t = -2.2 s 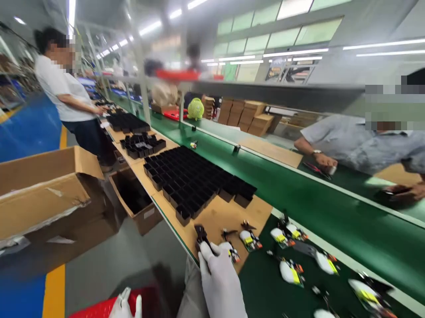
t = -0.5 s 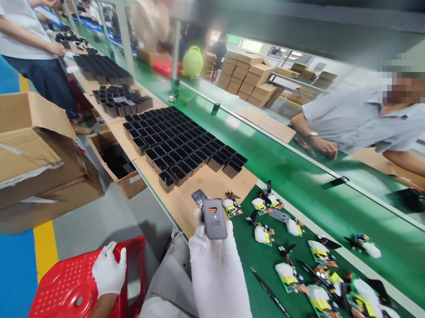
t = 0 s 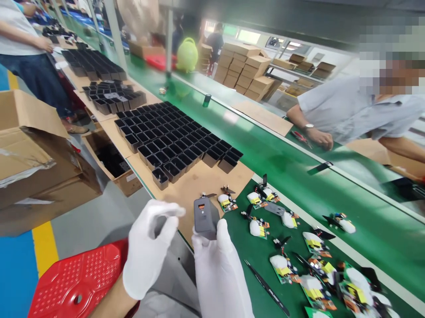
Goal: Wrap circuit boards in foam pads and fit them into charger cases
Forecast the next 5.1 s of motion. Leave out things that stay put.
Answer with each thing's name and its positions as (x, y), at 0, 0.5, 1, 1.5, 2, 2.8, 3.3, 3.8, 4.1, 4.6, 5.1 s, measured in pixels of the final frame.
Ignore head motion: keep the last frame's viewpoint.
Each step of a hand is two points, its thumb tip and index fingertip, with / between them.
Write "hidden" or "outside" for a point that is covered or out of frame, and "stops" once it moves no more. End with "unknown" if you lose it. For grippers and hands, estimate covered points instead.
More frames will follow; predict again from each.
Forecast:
black charger case with circuit board: (205, 217) (298, 212) (319, 174) (264, 150) stops
black charger case: (227, 164) (227, 164) (227, 164) (227, 164) (228, 168) (236, 219) (234, 237) (236, 236) (263, 282) (277, 314) (273, 310)
circuit board with white foam pad: (342, 223) (342, 223) (342, 223) (326, 202) (315, 189) (338, 186) (358, 199) stops
circuit board with white foam pad: (258, 228) (258, 228) (258, 228) (258, 228) (258, 228) (258, 228) (263, 234) (290, 238) outside outside outside
left hand: (174, 214)/(174, 209) (212, 201)/(211, 204) (207, 202)/(205, 200) (207, 202)/(204, 202) (234, 176)/(234, 169) (247, 226)/(249, 230) (238, 244)/(244, 246) (241, 247)/(245, 245) (282, 316)/(275, 251) outside/(304, 287) outside/(307, 289)
right hand: (198, 228)/(193, 217) (242, 208)/(249, 205) (269, 177)/(273, 174) (282, 174)/(285, 168) (290, 189)/(296, 189) (284, 176)/(284, 176) (260, 226)/(260, 212) (276, 237)/(274, 225) outside/(350, 290) outside/(320, 294) outside/(321, 309)

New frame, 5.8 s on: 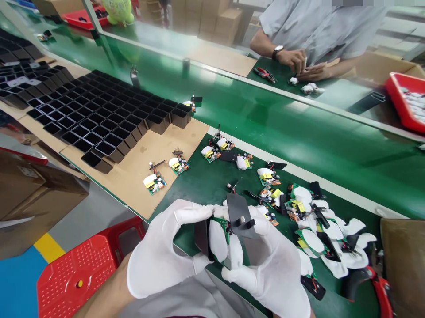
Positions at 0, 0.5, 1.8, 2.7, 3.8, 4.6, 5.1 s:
black charger case: (204, 237) (201, 236) (150, 215) (137, 215) (140, 207) (186, 197) (144, 183)
circuit board with white foam pad: (221, 240) (215, 239) (147, 214) (114, 218) (132, 196) (183, 188) (126, 184)
left hand: (210, 259)/(211, 212) (207, 254)/(210, 213) (161, 226)/(142, 189) (148, 219)/(131, 191) (143, 207)/(133, 193) (160, 167)/(152, 153) (66, 199)/(80, 194)
right hand: (209, 268)/(223, 222) (213, 267)/(219, 234) (149, 224)/(171, 206) (150, 198)/(148, 188) (150, 205)/(142, 193) (192, 194)/(202, 185) (147, 186)/(139, 180)

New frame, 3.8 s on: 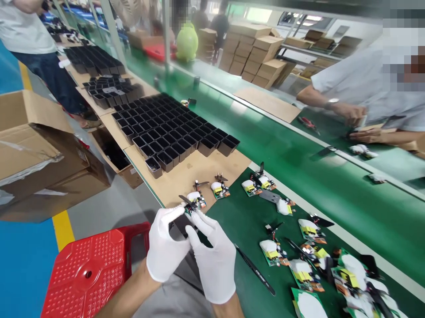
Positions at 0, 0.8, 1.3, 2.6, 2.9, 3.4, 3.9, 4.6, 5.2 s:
black charger case: (184, 224) (226, 228) (189, 201) (185, 196) (191, 197) (188, 196) stops
circuit board with white foam pad: (191, 215) (238, 221) (193, 202) (191, 197) (196, 197) (193, 198) (193, 199) (191, 198) (190, 197)
left hand: (184, 224)/(182, 209) (200, 189)/(196, 174) (128, 196)/(133, 193) (118, 238)/(116, 237) (119, 238)/(117, 238) (121, 238)/(116, 237) stops
right hand: (193, 225)/(190, 212) (236, 229)/(242, 221) (191, 205)/(186, 197) (188, 203)/(185, 199) (193, 204)/(199, 190) (192, 204)/(192, 195) (192, 206)/(192, 195) (191, 205)/(193, 188) (190, 203)/(189, 193)

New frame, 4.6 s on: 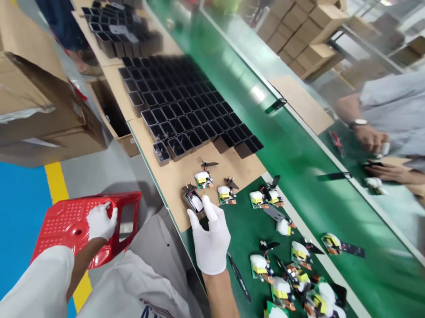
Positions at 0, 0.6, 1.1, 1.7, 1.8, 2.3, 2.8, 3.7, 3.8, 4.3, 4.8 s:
black charger case: (192, 201) (191, 199) (194, 200) (213, 221) (213, 215) (202, 205) (192, 201) (193, 201) (193, 198) (192, 201) (193, 203)
circuit board with white foam pad: (197, 202) (195, 199) (196, 202) (215, 213) (214, 206) (210, 205) (196, 202) (197, 203) (196, 200) (197, 203) (196, 204)
right hand: (195, 209)/(202, 194) (194, 206)/(196, 197) (189, 206)/(189, 194) (197, 226)/(203, 204) (195, 226)/(200, 205) (202, 210)/(204, 203) (191, 204)/(191, 198) (193, 204)/(200, 196) (192, 203)/(195, 194) (191, 206)/(196, 210) (190, 206)/(198, 212)

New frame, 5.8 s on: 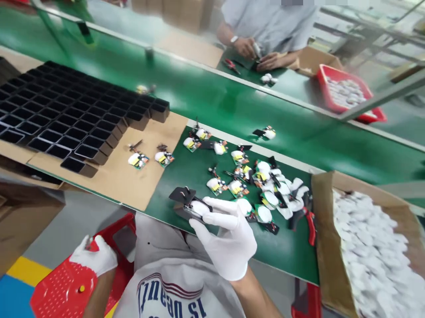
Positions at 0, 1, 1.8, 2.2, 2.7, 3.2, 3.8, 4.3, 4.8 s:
black charger case: (191, 210) (233, 316) (240, 294) (255, 273) (260, 264) (203, 226) (205, 220) (215, 225) (205, 220)
circuit board with white foam pad: (199, 208) outside (257, 300) (269, 278) (273, 268) (213, 224) (204, 228) (212, 222) (201, 215)
left hand: (98, 236)/(86, 230) outside (249, 298)/(248, 313) (257, 272)/(259, 278) (264, 260)/(261, 256) (200, 219)/(210, 251) (205, 231)/(217, 252) (209, 219)/(199, 231) (197, 214)/(192, 212)
right hand: (194, 215)/(202, 220) outside unknown

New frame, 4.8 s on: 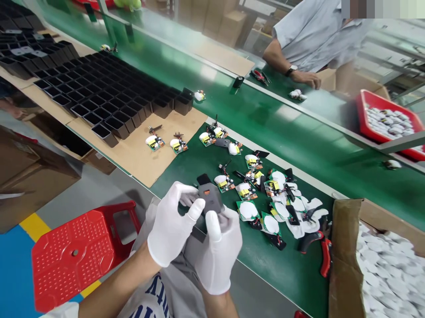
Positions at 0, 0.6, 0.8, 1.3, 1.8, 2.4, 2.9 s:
black charger case: (210, 200) (153, 159) (152, 150) (241, 85) (233, 88) stops
circuit board with white foam pad: (207, 193) (154, 154) (152, 147) (245, 79) (237, 83) stops
circuit board with white foam pad: (199, 95) (199, 95) (199, 95) (199, 95) (188, 84) (183, 80) (193, 224)
left hand: (202, 196)/(196, 196) (156, 169)/(150, 156) (146, 167)/(146, 160) (180, 121)/(180, 115) (188, 62)/(183, 59) (190, 70)/(189, 61) (200, 244)/(235, 217)

